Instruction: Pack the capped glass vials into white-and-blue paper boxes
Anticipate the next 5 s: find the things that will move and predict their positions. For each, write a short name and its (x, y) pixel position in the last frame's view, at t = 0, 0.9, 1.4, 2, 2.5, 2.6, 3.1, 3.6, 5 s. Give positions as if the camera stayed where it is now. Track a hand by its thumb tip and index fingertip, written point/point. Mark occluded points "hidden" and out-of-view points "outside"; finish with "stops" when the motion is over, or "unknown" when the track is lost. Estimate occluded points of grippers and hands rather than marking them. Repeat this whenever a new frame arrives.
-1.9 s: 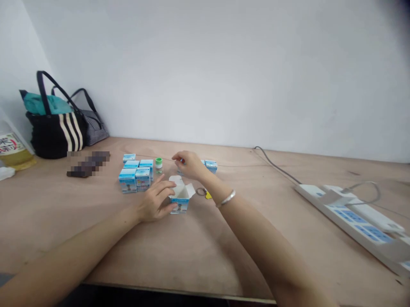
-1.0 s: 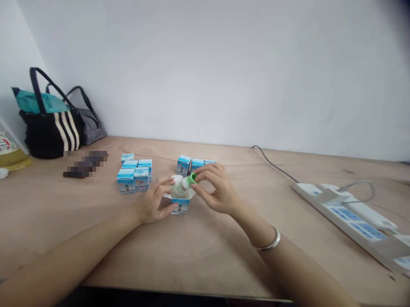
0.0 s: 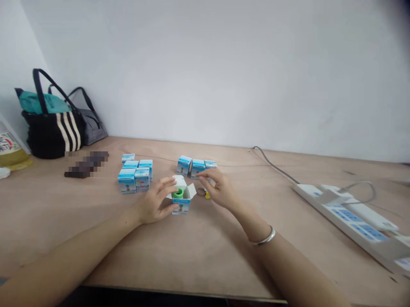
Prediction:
key ring with yellow tag: (204, 194) (185, 187) hidden hidden hidden hidden hidden hidden hidden
white-and-blue paper box: (181, 201) (181, 203) (181, 202) (181, 200) (180, 200) (179, 201) (194, 186) (208, 180) (208, 179)
white-and-blue paper box: (127, 181) (127, 181) (127, 181) (127, 181) (127, 181) (127, 181) (127, 181) (123, 178) (167, 178)
white-and-blue paper box: (142, 178) (142, 178) (142, 178) (142, 178) (142, 178) (142, 178) (142, 178) hidden (181, 180)
white-and-blue paper box: (131, 165) (131, 165) (131, 165) (131, 165) (131, 165) (131, 165) (131, 165) (132, 165) (168, 165)
white-and-blue paper box: (146, 165) (146, 165) (146, 165) (146, 165) (146, 165) (146, 165) (146, 165) (149, 166) (180, 166)
white-and-blue paper box: (128, 157) (128, 157) (128, 157) (128, 157) (128, 157) (128, 157) (128, 157) (128, 157) (171, 158)
left hand: (176, 204)/(179, 189) (175, 204)/(179, 191) (175, 205)/(169, 185) (176, 203)/(175, 195) (175, 202)/(174, 192) (175, 202)/(176, 195) (173, 198)/(178, 188) (147, 182)/(155, 165) (174, 189)/(166, 155)
right hand: (201, 178)/(195, 177) (189, 191)/(190, 192) (198, 179)/(201, 184) (186, 193)/(185, 182) (184, 196)/(183, 193) (183, 199)/(183, 197) (195, 191)/(195, 175) (210, 182)/(208, 172) (201, 187)/(220, 162)

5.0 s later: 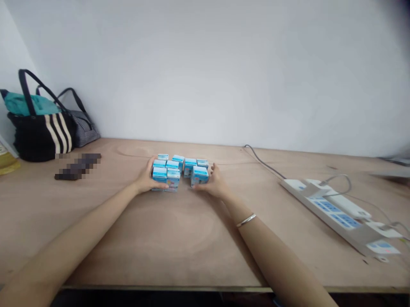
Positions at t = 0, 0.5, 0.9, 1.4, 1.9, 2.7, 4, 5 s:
white-and-blue paper box: (200, 177) (195, 175) (194, 175) (192, 174) (191, 176) (187, 161) (186, 155) (186, 155)
white-and-blue paper box: (160, 177) (168, 176) (166, 174) (166, 174) (165, 174) (165, 173) (165, 167) (165, 167)
white-and-blue paper box: (173, 178) (182, 178) (179, 176) (179, 176) (178, 175) (177, 174) (176, 165) (176, 165)
white-and-blue paper box: (160, 164) (165, 163) (163, 161) (163, 161) (162, 160) (162, 159) (163, 153) (163, 153)
white-and-blue paper box: (172, 165) (177, 163) (175, 161) (175, 161) (175, 160) (174, 160) (175, 154) (175, 154)
white-and-blue paper box: (163, 157) (166, 156) (164, 154) (165, 154) (164, 155) (163, 154) (165, 148) (165, 148)
white-and-blue paper box: (179, 160) (177, 156) (175, 154) (176, 154) (175, 155) (174, 154) (175, 148) (175, 148)
white-and-blue paper box: (190, 165) (188, 162) (187, 161) (186, 160) (187, 160) (186, 155) (185, 149) (185, 149)
white-and-blue paper box: (202, 163) (200, 162) (200, 164) (200, 166) (209, 188) (189, 171) (187, 164) (187, 164)
left hand: (167, 187)/(158, 155) (175, 188)/(159, 154) (173, 186)/(158, 154) (173, 185)/(159, 155) (174, 185)/(162, 155) (174, 184)/(160, 155) (167, 201)/(177, 185) (165, 178)/(165, 159)
right hand: (194, 184)/(211, 160) (186, 186)/(193, 161) unknown

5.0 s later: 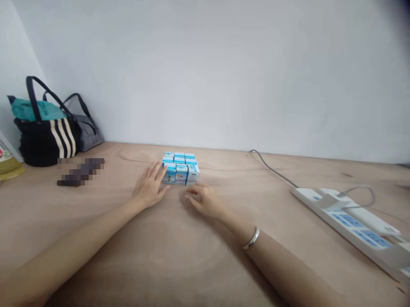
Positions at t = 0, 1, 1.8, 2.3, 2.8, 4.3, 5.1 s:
white-and-blue paper box: (169, 174) (179, 201) (180, 205) (174, 205) (169, 204) (171, 199) (174, 203)
teal-capped glass vial: hidden hidden (183, 200) (189, 197) (194, 194) (203, 184) (203, 184)
key ring with yellow tag: hidden hidden hidden hidden (188, 206) (212, 186) (217, 188)
left hand: (168, 186)/(169, 166) (178, 202)/(176, 186) (179, 212)/(179, 189) (179, 209)/(177, 182) (174, 209)/(176, 192) (173, 209)/(176, 190) (164, 196)/(172, 192)
right hand: (187, 197)/(186, 194) (180, 200)/(177, 189) (183, 194)/(186, 197) (183, 206)/(186, 210) (197, 195)/(202, 197) (208, 174)/(210, 177) (179, 209)/(186, 203)

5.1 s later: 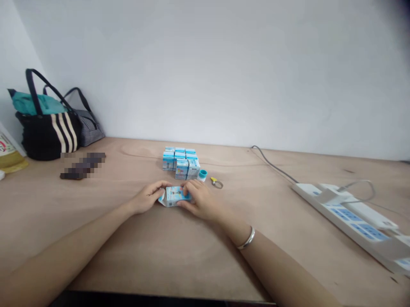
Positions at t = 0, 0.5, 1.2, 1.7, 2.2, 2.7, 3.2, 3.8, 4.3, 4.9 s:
white-and-blue paper box: (174, 196) (176, 205) (178, 202) (162, 177) (143, 176) stops
white-and-blue paper box: (182, 169) (182, 169) (182, 169) (182, 169) (182, 169) (183, 169) (179, 184) (181, 195) (180, 194) (181, 198)
left hand: (165, 190)/(173, 186) (171, 215)/(178, 206) (171, 198)/(175, 200) (151, 174)/(152, 170) (136, 172)/(135, 166) (180, 173)/(182, 159) (175, 185)/(177, 174) (176, 199)/(172, 180) (178, 201)/(180, 175) (177, 199)/(178, 183)
right hand: (179, 202)/(186, 196) (181, 214)/(179, 207) (188, 199)/(188, 203) (188, 192)/(189, 173) (184, 199)/(179, 196) (184, 199)/(179, 197) (182, 194)/(188, 182) (183, 180)/(180, 182) (182, 191)/(182, 189) (187, 187)/(183, 189)

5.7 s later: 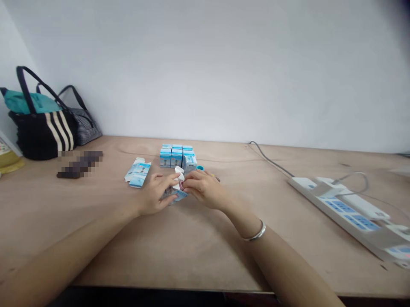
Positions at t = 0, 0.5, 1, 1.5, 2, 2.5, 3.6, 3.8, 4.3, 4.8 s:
white-and-blue paper box: (176, 188) (168, 193) (164, 195) (164, 193) (176, 198) (171, 195) (179, 200) (177, 199) (155, 168) (137, 173)
pink-capped glass vial: (182, 185) (184, 180) (187, 175) stops
key ring with yellow tag: hidden (183, 201) (183, 201) (186, 201) (211, 181) (215, 184) stops
left hand: (175, 196)/(180, 181) (167, 196)/(176, 188) (165, 197)/(177, 188) (166, 198)/(171, 178) (174, 203)/(180, 192) (167, 187)/(172, 181) (171, 201)/(179, 195) (171, 190)/(178, 184) (144, 169)/(145, 160) (133, 172)/(136, 169)
right hand: (185, 187)/(184, 189) (194, 176)/(193, 177) (193, 169)/(189, 169) (196, 206)/(198, 208) (211, 173)/(214, 176) (175, 198)/(170, 191) (185, 200)/(176, 196) (187, 188)/(185, 187) (189, 187)/(190, 176) (184, 202)/(181, 197)

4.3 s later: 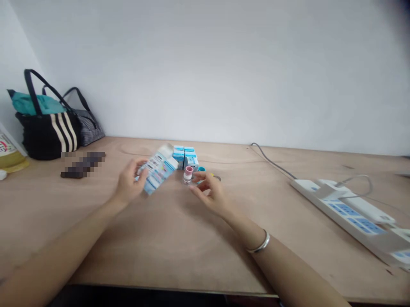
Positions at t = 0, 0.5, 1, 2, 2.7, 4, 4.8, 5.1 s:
white-and-blue paper box: (158, 169) (140, 174) (135, 172) stops
white-and-blue paper box: (167, 159) (167, 159) (168, 158) (180, 193) (182, 192) (183, 193) (174, 200) (174, 201)
green-capped glass vial: hidden hidden hidden hidden hidden (192, 190) (200, 182) (191, 182)
left hand: (147, 169)/(147, 161) (135, 173)/(138, 170) (166, 163)/(168, 151) (177, 197)/(176, 178) (179, 202)/(181, 180) (178, 198)/(193, 185) (173, 205)/(187, 188) (175, 207)/(184, 190)
right hand: (191, 188)/(192, 177) (186, 203)/(183, 198) (185, 207)/(185, 206) (180, 189)/(181, 185) (181, 191)/(181, 190) (199, 189)/(195, 190) (209, 177)/(205, 179) (197, 182)/(197, 180)

